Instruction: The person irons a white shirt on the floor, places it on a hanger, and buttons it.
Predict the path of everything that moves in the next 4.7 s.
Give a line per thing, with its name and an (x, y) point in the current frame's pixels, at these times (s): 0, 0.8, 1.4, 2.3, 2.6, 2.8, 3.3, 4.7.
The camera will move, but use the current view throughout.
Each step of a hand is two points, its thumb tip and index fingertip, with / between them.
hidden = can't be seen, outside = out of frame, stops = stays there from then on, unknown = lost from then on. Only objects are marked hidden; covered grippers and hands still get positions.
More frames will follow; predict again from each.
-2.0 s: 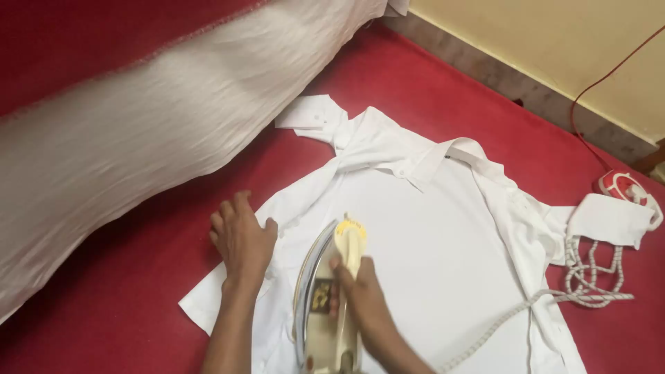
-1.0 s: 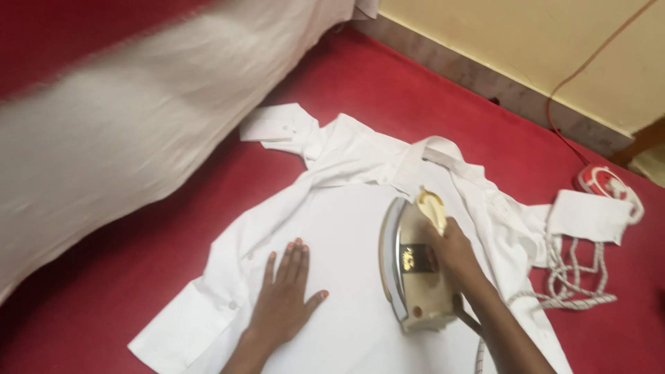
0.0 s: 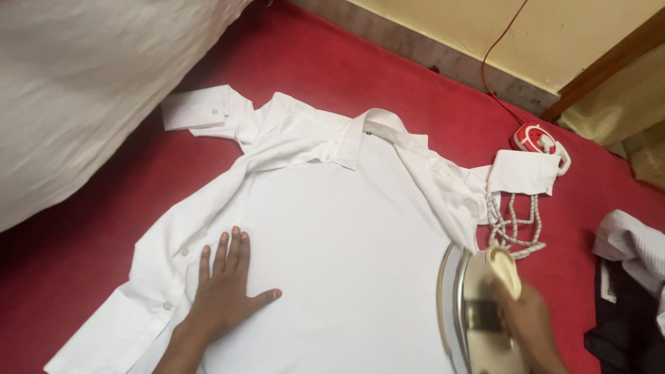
cream and chrome clothes iron: (480, 314) (428, 226) (405, 368) (313, 351) outside outside outside outside
white button-up shirt: (338, 260) (338, 260) (338, 260) (338, 260) (338, 260) (338, 260) (331, 273) (335, 268)
left hand: (278, 295)/(242, 236) (279, 299)/(244, 236) (276, 302)/(239, 237) (169, 281)/(112, 233) (174, 280)/(116, 238) (173, 276)/(113, 242) (152, 335)/(70, 298) outside
right hand: (489, 282)/(494, 301) (416, 199)/(423, 202) (426, 373)/(405, 339) (289, 328)/(303, 309) outside/(251, 360) outside (450, 350)/(456, 339) outside

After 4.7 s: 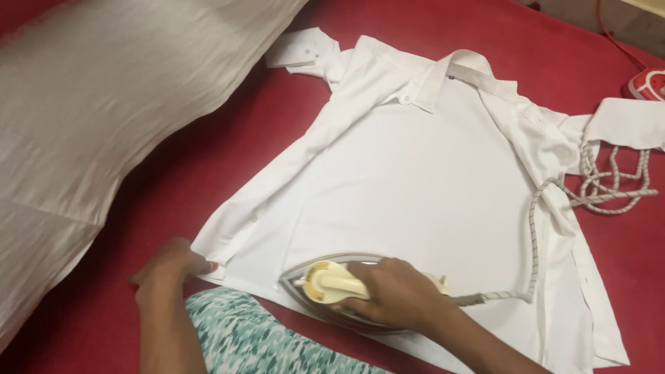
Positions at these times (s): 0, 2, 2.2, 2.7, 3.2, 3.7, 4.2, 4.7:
cream and chrome clothes iron: (351, 293) (531, 215) (529, 190) (527, 145) (512, 128) (491, 116) (450, 105) (409, 101)
white button-up shirt: (410, 197) (389, 187) (386, 184) (433, 174) (415, 171) (407, 160) (393, 143) (432, 154)
left hand: (216, 267)/(190, 258) (531, 127)/(525, 130) (533, 115)/(527, 123) (433, 118)/(422, 105) (421, 109)/(407, 100) (422, 81)/(406, 87) (408, 37)/(388, 56) (340, 140)/(306, 112)
right hand: (341, 307)/(355, 284) (542, 215)/(545, 211) (540, 182)/(541, 190) (543, 110)/(539, 120) (519, 91)/(518, 106) (491, 82)/(493, 100) (440, 75)/(442, 79) (397, 67)/(402, 81)

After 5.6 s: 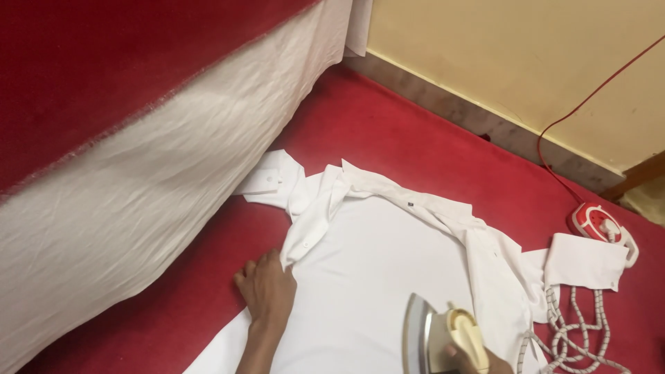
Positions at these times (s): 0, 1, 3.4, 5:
cream and chrome clothes iron: (442, 338) (401, 368) outside outside
white button-up shirt: (374, 291) (409, 302) (366, 334) (386, 329)
left hand: (290, 270)/(275, 257) (319, 272)/(308, 241) (403, 363)/(396, 318) outside
right hand: (454, 343)/(462, 333) outside/(409, 358) outside outside

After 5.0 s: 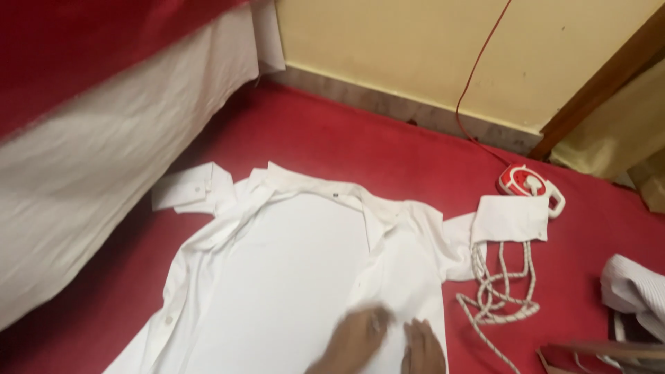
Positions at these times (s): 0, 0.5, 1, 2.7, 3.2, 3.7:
white button-up shirt: (301, 296) (305, 286) (317, 297) (312, 285) (311, 281) (311, 293)
left hand: (378, 331)/(382, 321) (371, 221)/(375, 209) (352, 229)/(365, 215) (379, 176)/(386, 180) (374, 215)/(357, 201) (350, 232)/(338, 217)

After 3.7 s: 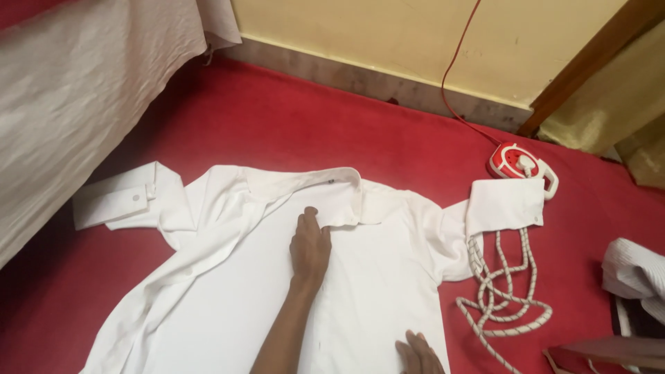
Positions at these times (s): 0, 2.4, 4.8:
cream and chrome clothes iron: (611, 356) outside (380, 252)
white button-up shirt: (286, 301) (291, 315) (291, 315)
left hand: (328, 228)/(314, 211) outside unknown
right hand: (408, 368)/(405, 345) outside/(493, 371) (371, 204)/(390, 217)

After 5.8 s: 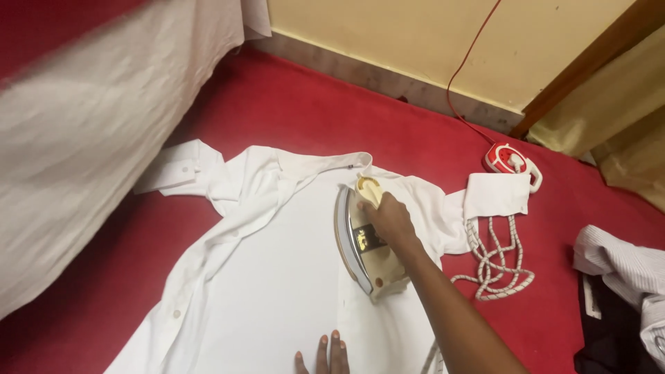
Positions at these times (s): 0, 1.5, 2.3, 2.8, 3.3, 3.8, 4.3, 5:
cream and chrome clothes iron: (370, 241) (387, 263) (468, 367) outside outside outside outside outside
right hand: (359, 199)/(377, 208) (385, 222)/(403, 229) (455, 326)/(463, 319) outside outside outside outside outside

